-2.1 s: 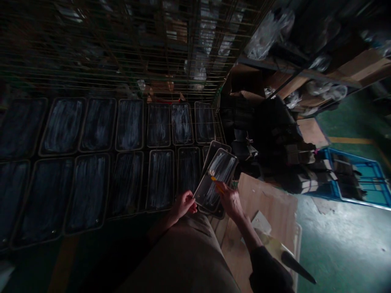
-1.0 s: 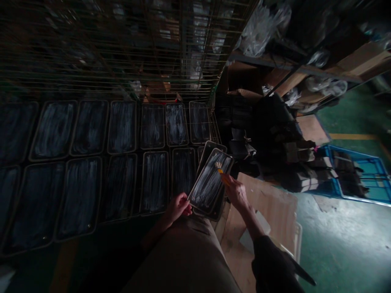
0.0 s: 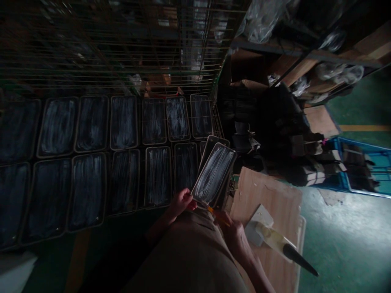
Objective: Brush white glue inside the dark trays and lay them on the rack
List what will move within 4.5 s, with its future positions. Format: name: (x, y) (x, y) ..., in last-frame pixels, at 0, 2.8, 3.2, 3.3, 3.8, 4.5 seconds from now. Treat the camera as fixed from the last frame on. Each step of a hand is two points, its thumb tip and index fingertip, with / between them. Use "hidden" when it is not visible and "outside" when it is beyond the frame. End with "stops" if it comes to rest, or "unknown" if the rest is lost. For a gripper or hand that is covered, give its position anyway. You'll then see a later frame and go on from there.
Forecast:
orange-handled glue brush: (214, 213) hidden (247, 166) (245, 169) (240, 168) hidden
dark rectangular tray: (214, 174) (153, 116) (152, 119) stops
dark rectangular tray: hidden (209, 171) (209, 171) (209, 171) (209, 171) (219, 178)
left hand: (196, 195)/(191, 197) (139, 136)/(139, 135) (144, 138)/(139, 139) (145, 141)/(140, 142) (199, 205)/(193, 206) (202, 200)/(197, 205)

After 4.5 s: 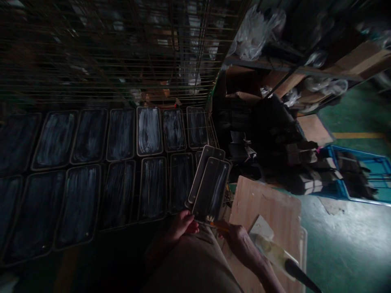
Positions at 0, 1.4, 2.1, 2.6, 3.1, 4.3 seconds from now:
orange-handled glue brush: hidden (205, 208) (227, 181) (221, 198) hidden (225, 203)
left hand: (197, 212)/(193, 217) (195, 212)/(191, 216) (196, 212)/(190, 216) (197, 212)/(191, 216) (198, 213)/(193, 216) (195, 212)/(195, 209)

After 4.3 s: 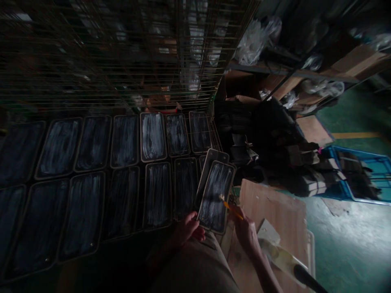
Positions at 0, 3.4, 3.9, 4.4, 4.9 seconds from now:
orange-handled glue brush: (232, 209) hidden (261, 212) (286, 273) (286, 263)
dark rectangular tray: (216, 196) (177, 133) stops
dark rectangular tray: (209, 173) (209, 173) (209, 173) (229, 187) (242, 194)
left hand: (202, 220)/(200, 216) (176, 148)/(170, 150) (192, 185)/(188, 187) (204, 206)/(195, 203) (211, 210)/(201, 202)

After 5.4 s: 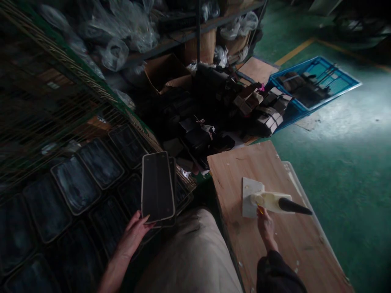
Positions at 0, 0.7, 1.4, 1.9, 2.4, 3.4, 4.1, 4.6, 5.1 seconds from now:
orange-handled glue brush: (262, 208) (263, 213) (258, 218) (174, 181) (153, 165) (147, 177) (134, 167) (137, 214) (146, 188)
dark rectangular tray: (157, 186) (154, 187) (153, 187) (151, 187) (149, 189) stops
left hand: (144, 218)/(140, 213) (146, 215)/(143, 212) (147, 214)/(143, 211) (147, 216)/(142, 221) stops

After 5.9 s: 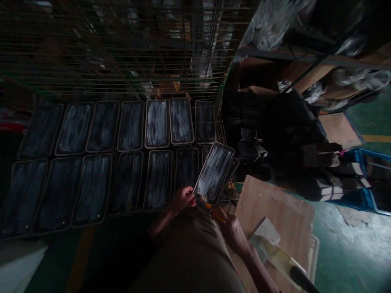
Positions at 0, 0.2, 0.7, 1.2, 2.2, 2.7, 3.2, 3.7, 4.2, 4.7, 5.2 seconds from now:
orange-handled glue brush: (213, 210) (223, 200) (232, 160) (248, 169) (266, 185) (276, 193) (248, 189) (234, 179) (211, 221) (232, 178) (217, 193)
dark rectangular tray: (214, 173) (214, 173) (211, 173) (213, 174) (216, 113) (208, 121) stops
dark rectangular tray: (225, 182) (225, 182) (225, 182) (225, 182) (225, 182) (225, 182) (215, 183) stops
left hand: (197, 195)/(194, 195) (197, 196)/(195, 194) (198, 195)/(195, 191) (203, 193)/(198, 191) (209, 126)/(205, 121) (206, 136)/(204, 133) (190, 190)/(188, 186) (192, 194)/(191, 197) stops
right hand: (217, 218)/(208, 209) (225, 204)/(218, 199) (232, 162)/(227, 157) (249, 172)/(245, 165) unknown

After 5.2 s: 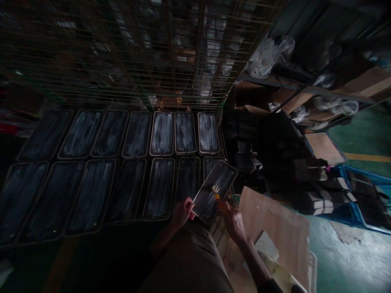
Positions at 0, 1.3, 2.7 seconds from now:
orange-handled glue brush: (219, 201) (232, 173) (228, 198)
right hand: (223, 208)/(216, 201) (233, 176)/(228, 172) (230, 203)/(224, 197)

